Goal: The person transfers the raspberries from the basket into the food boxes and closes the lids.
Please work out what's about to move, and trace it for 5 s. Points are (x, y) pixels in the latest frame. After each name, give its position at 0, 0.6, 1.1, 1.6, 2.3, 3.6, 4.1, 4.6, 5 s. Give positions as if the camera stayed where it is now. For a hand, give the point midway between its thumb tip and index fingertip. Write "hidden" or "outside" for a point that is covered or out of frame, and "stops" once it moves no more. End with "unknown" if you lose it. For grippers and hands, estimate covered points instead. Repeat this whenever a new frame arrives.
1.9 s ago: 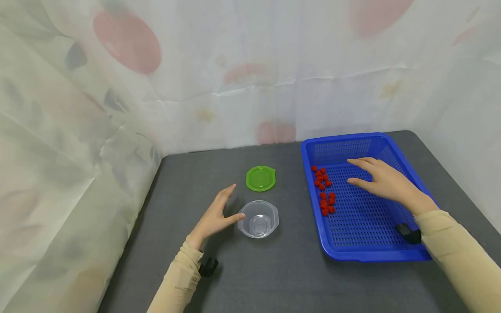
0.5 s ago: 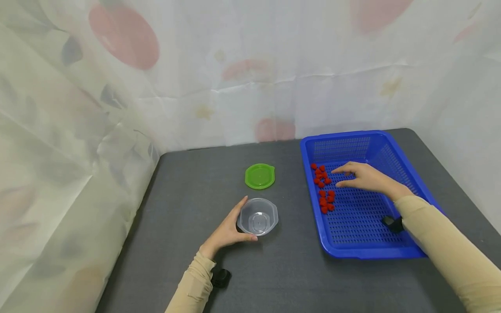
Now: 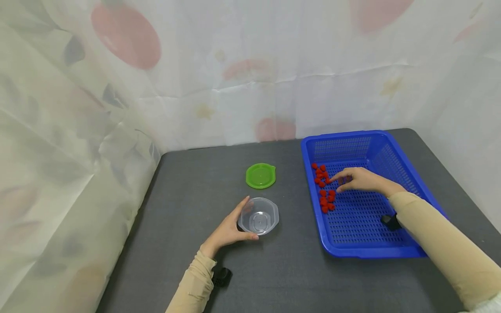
red raspberry: (332, 193) (332, 193) (331, 193) (331, 192) (331, 193) (333, 175) (323, 173) (310, 175) (293, 179)
right hand: (329, 187) (328, 192) (328, 193) (328, 194) (328, 195) (328, 179) (320, 176) (306, 178) (288, 180)

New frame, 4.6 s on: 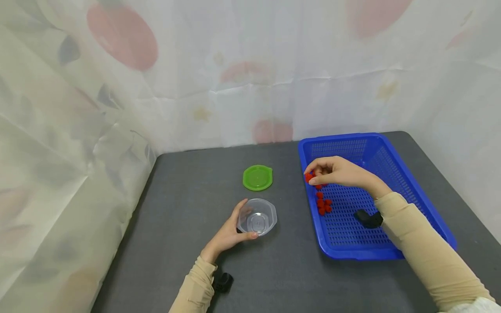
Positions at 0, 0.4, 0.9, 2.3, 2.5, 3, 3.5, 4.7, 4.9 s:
red raspberry: (308, 177) (291, 181) (265, 185) (250, 210) (251, 211) (252, 212) (254, 211) (267, 218) (267, 218)
right hand: (304, 180) (286, 182) (260, 187) (245, 213) (245, 214) (245, 214) (247, 213) (249, 213) (251, 214)

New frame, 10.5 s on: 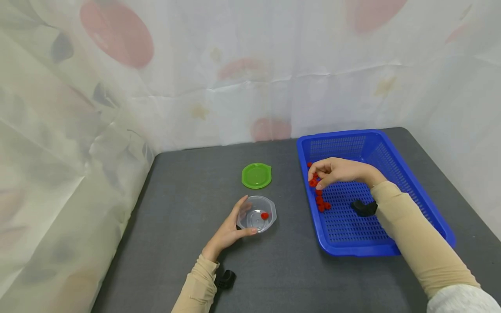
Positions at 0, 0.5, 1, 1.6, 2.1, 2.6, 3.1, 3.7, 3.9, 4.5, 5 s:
red raspberry: (313, 183) (295, 183) (272, 184) (254, 188) (249, 197) (254, 202) (256, 204) (257, 204) (260, 210) stops
right hand: (309, 185) (290, 185) (267, 186) (248, 190) (244, 199) (249, 204) (252, 205) stops

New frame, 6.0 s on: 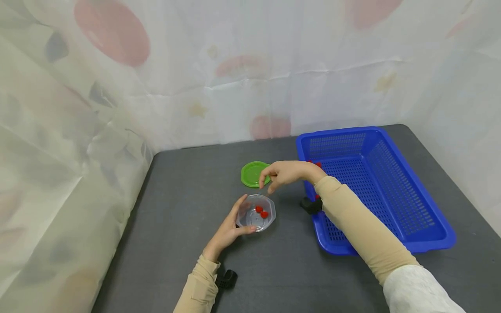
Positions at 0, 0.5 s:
right hand: (259, 191) (279, 181)

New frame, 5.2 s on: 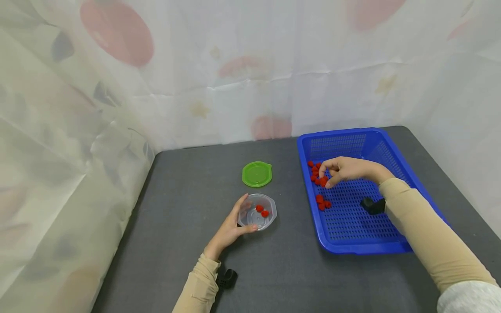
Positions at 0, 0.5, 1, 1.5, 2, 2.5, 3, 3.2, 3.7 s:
red raspberry: (323, 181) (311, 178) (295, 181) (274, 185) (261, 189) (254, 199) (255, 203) stops
right hand: (319, 183) (307, 180) (289, 182) (269, 186) (255, 191) (248, 200) stops

